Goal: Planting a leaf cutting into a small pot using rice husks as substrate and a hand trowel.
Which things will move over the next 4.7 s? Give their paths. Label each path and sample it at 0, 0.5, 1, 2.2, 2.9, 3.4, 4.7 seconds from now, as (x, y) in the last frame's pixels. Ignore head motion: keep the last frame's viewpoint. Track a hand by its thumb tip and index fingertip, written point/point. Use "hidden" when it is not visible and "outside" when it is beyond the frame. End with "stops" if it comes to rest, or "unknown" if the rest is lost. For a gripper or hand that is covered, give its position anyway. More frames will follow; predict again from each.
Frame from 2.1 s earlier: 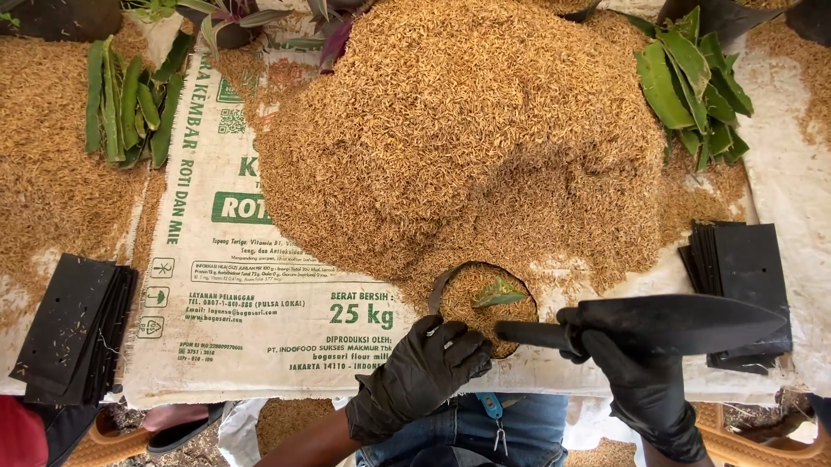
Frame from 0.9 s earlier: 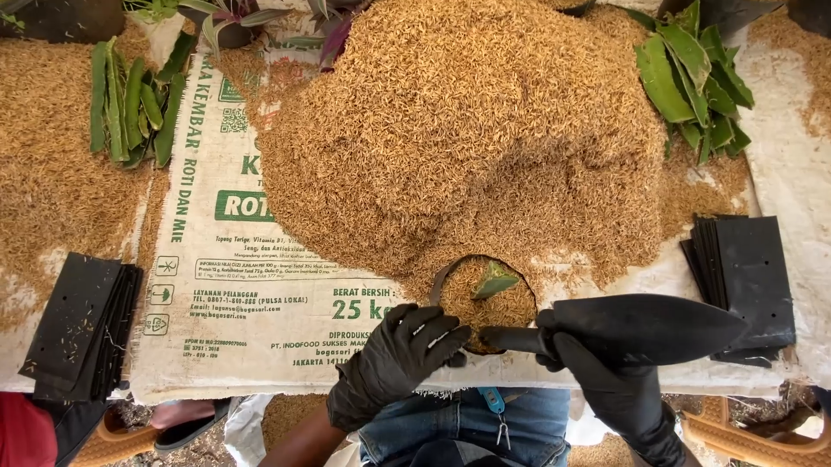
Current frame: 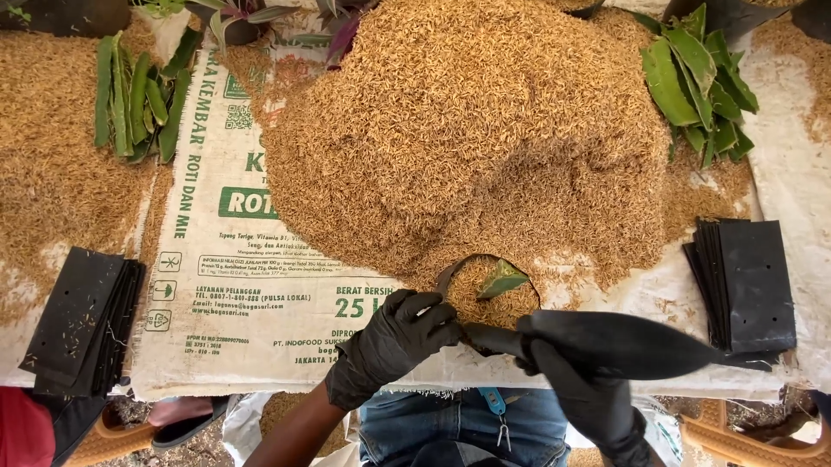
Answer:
black hand trowel: (591, 344) (547, 353) (581, 345) (624, 331) (600, 338) (611, 340) (575, 346)
left hand: (449, 321)/(457, 328) (455, 323)/(455, 333) (470, 346)/(474, 341) (485, 352)/(495, 345) (506, 345)/(513, 345) (492, 351)/(505, 348) (461, 338)/(467, 337)
right hand: (535, 349)/(532, 325) (499, 357)/(491, 335) (528, 373)/(526, 355) (568, 339)/(564, 314) (548, 347)/(549, 331) (556, 351)/(552, 329) (522, 363)/(521, 334)

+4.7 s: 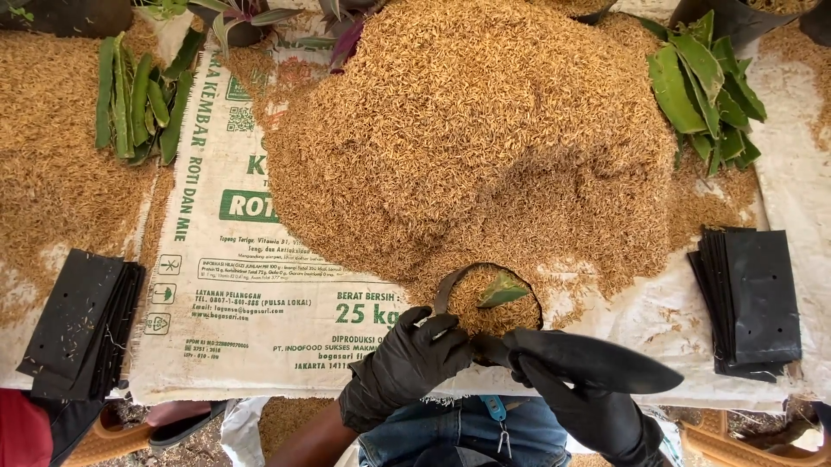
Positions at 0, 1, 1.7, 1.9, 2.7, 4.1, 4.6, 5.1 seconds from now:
black hand trowel: (579, 359) (653, 317) (654, 312) (645, 288) (604, 267) (574, 244) (594, 224) (524, 231)
left hand: (463, 348)/(469, 347) (449, 281)/(462, 254) (496, 274)/(515, 263) (505, 269)/(496, 263) (488, 275)/(470, 262) (470, 275)/(463, 277) (464, 302)/(436, 305) (451, 289)/(453, 274)
right hand: (525, 376)/(524, 347) (587, 317)/(590, 306) (587, 311)/(585, 296) (582, 289)/(584, 268) (545, 270)/(560, 252) (517, 261)/(521, 256) (545, 239)/(542, 225) (496, 273)/(478, 257)

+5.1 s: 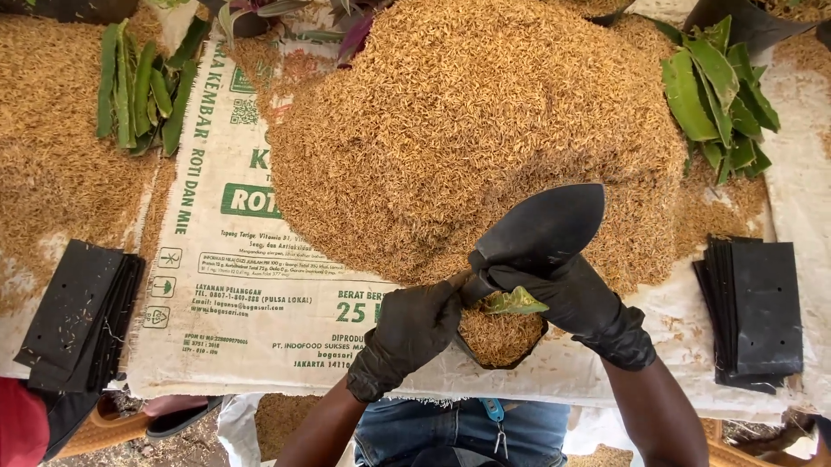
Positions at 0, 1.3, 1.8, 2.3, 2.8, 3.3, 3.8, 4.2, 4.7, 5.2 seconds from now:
black hand trowel: (532, 239) (547, 209) (563, 223) (559, 229) (593, 244) (606, 261) (628, 286) (668, 306) (668, 314) (638, 327)
left hand: (456, 296)/(458, 280) (460, 319)/(439, 332) (461, 309)/(452, 305) (461, 302)/(450, 302) (466, 282)/(453, 288) (490, 274)/(484, 263) (499, 273)/(504, 266) (519, 278)/(520, 278) (511, 279)/(529, 283) (524, 269)/(535, 264)
right hand: (502, 281)/(485, 263) (518, 236)/(505, 236) (526, 251)/(514, 236) (525, 256)/(519, 241) (550, 257)/(541, 253) (540, 262)/(549, 247) (566, 289)/(566, 271) (602, 298)/(599, 287) (597, 303)/(602, 284) (580, 321)/(576, 304)

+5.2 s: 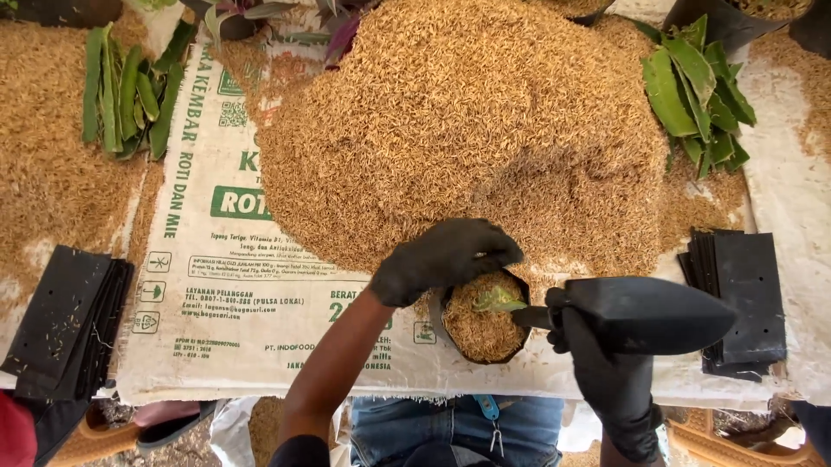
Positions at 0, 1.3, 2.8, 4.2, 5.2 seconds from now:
black hand trowel: (623, 315) (616, 365) (557, 366) (566, 371) (588, 362)
left hand: (512, 262)/(523, 257) (482, 358)/(488, 350) (454, 348)/(461, 348) (441, 327)/(438, 340) (457, 353)/(453, 312)
right hand: (568, 312)/(563, 296) (560, 361)/(553, 349) (510, 386)/(505, 370) (508, 366)/(512, 366) (530, 353)/(532, 329)

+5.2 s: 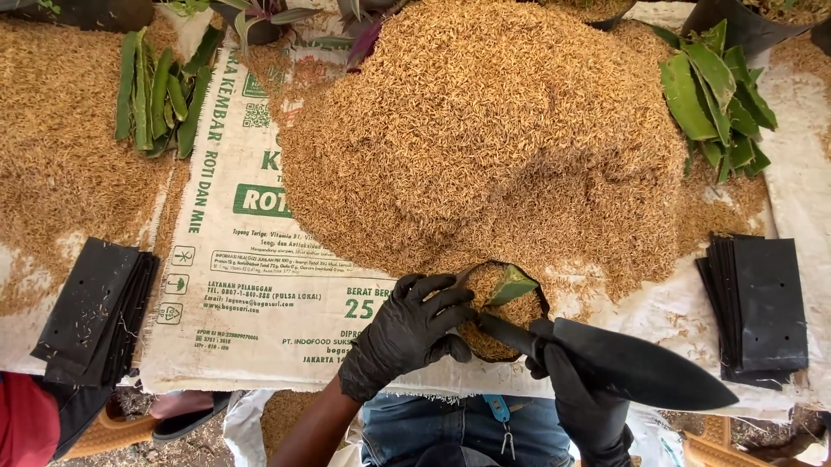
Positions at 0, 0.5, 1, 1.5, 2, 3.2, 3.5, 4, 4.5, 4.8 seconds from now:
black hand trowel: (605, 359) (635, 358) (656, 308) (609, 256) (642, 297) (639, 266) (665, 280) (702, 295) (664, 275) (636, 268)
left hand: (474, 347)/(471, 307) (495, 350)/(489, 291) (498, 338)/(494, 294) (489, 339)/(502, 294) (492, 338)/(490, 312) (507, 387)/(507, 345) (491, 362)/(500, 352) (493, 364)/(499, 351) (488, 358)/(488, 348) (487, 359)/(487, 349)
right hand: (547, 350)/(548, 325) (578, 344)/(576, 329) (586, 303)/(585, 287) (556, 266)/(565, 245) (578, 303)/(577, 301) (664, 270)/(621, 264) (659, 308)/(638, 300) (690, 322)/(708, 322) (645, 292)/(674, 267) (631, 294)/(639, 265)

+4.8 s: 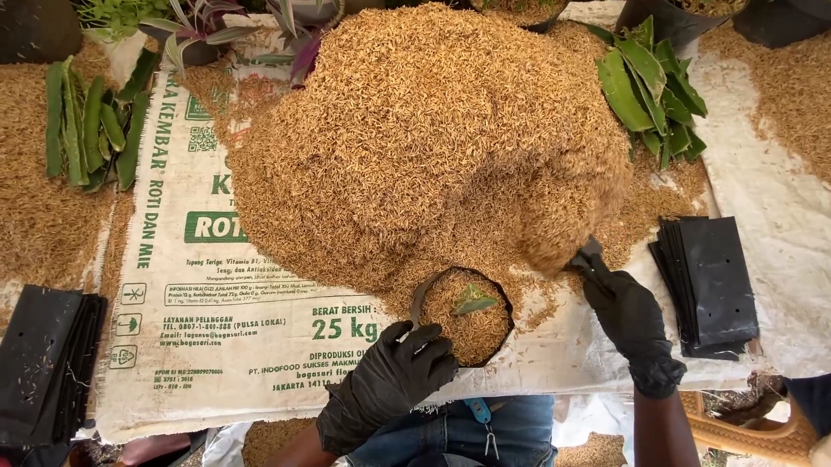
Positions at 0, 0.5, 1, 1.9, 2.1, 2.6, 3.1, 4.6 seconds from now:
black hand trowel: (591, 259) (582, 257) (554, 285) (567, 266) (580, 298) (562, 285) (559, 275) (476, 357)
left hand: (452, 368)/(451, 358) (447, 367)/(454, 355) (428, 356)/(444, 350) (456, 382)/(450, 345) (436, 353)/(442, 351) (444, 360)/(449, 349) (437, 353)/(442, 355) (366, 362)/(370, 325)
right hand: (589, 286)/(594, 256) (579, 279)/(585, 251) (566, 319)/(558, 274) (596, 300)/(597, 271) (616, 327)/(607, 300) (583, 299)/(574, 285) (568, 293)/(568, 267) (521, 358)/(503, 353)

